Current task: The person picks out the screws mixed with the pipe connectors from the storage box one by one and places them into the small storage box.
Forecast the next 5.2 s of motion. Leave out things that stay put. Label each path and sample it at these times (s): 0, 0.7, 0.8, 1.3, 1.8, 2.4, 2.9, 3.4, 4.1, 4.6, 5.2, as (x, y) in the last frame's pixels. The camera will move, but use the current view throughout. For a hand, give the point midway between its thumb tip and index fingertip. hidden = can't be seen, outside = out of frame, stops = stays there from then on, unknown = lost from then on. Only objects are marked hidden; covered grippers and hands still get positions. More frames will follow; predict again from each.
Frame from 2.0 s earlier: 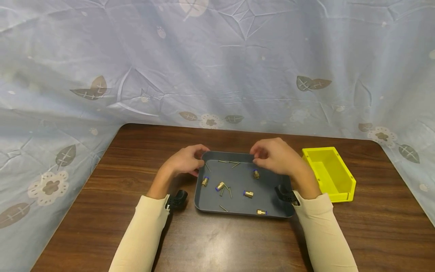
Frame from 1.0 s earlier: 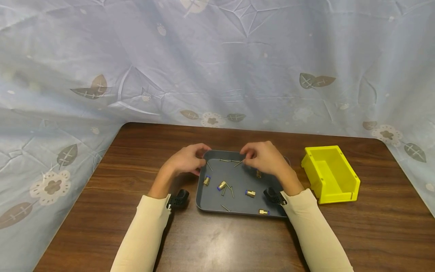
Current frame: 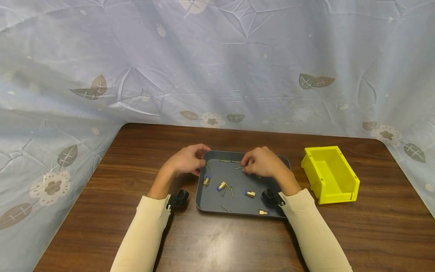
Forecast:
thin metal screw: (241, 168) (241, 172) (241, 173) (241, 172) (248, 167) (263, 159) (283, 152) (307, 149) (326, 154) (321, 157) hidden
right hand: (235, 167) (237, 171) (237, 172) (238, 170) (242, 165) (259, 158) (277, 153) (300, 150) (315, 154) (311, 155) (305, 150)

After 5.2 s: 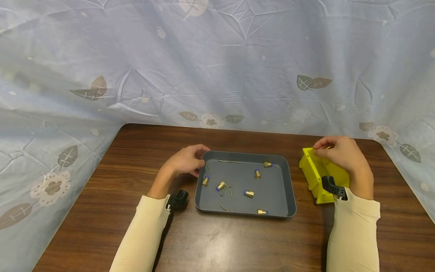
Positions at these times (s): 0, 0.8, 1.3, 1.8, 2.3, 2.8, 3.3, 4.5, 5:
thin metal screw: (234, 162) (234, 162) (234, 162) (234, 162) (234, 162) (234, 162) (235, 162) (239, 169) (239, 173)
right hand: (303, 150) (273, 140) (256, 143) (240, 147) (229, 153) (226, 160) (227, 165) (233, 166) (235, 169)

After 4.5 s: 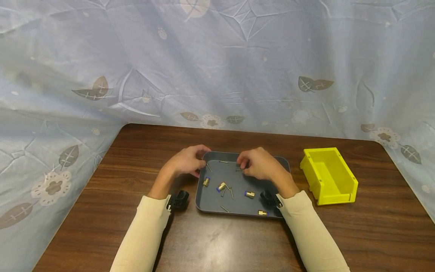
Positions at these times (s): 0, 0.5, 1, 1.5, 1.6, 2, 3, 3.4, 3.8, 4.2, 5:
thin metal screw: (240, 170) (240, 174) (241, 175) (241, 173) (242, 172) (249, 166) (278, 155) (298, 150) (315, 151) (322, 154) (321, 158)
right hand: (233, 167) (236, 170) (235, 173) (236, 172) (238, 171) (242, 165) (270, 154) (289, 151) (305, 152) (310, 153) (311, 154)

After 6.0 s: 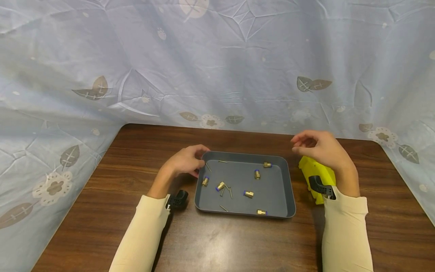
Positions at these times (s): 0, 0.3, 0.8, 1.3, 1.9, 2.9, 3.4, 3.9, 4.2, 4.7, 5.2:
thin metal screw: (230, 193) (230, 193) (230, 193) (230, 193) (230, 193) (230, 193) (233, 193) (234, 191) (234, 189) (234, 181) (243, 173)
right hand: (283, 146) (273, 149) (252, 155) (236, 162) (228, 168) (223, 186) (226, 185) (229, 185) (231, 182) (232, 177) (242, 170)

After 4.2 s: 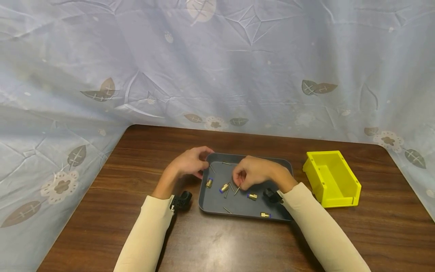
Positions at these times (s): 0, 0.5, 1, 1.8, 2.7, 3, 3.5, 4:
thin metal screw: (237, 190) (238, 183) (247, 175) (272, 162) (314, 151) (325, 156) (327, 158) (328, 160)
right hand: (234, 184) (236, 179) (246, 172) (271, 161) (310, 154) (317, 156) stops

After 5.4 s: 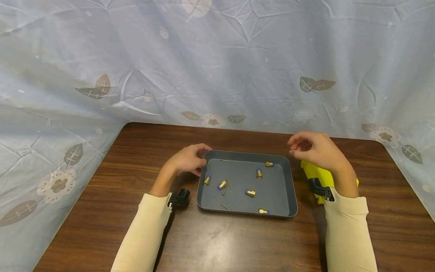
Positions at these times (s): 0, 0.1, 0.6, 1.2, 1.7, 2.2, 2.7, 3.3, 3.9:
right hand: (281, 149) (277, 149) (260, 150) (246, 150) (228, 155) (218, 169) (219, 178) (224, 180) (231, 174)

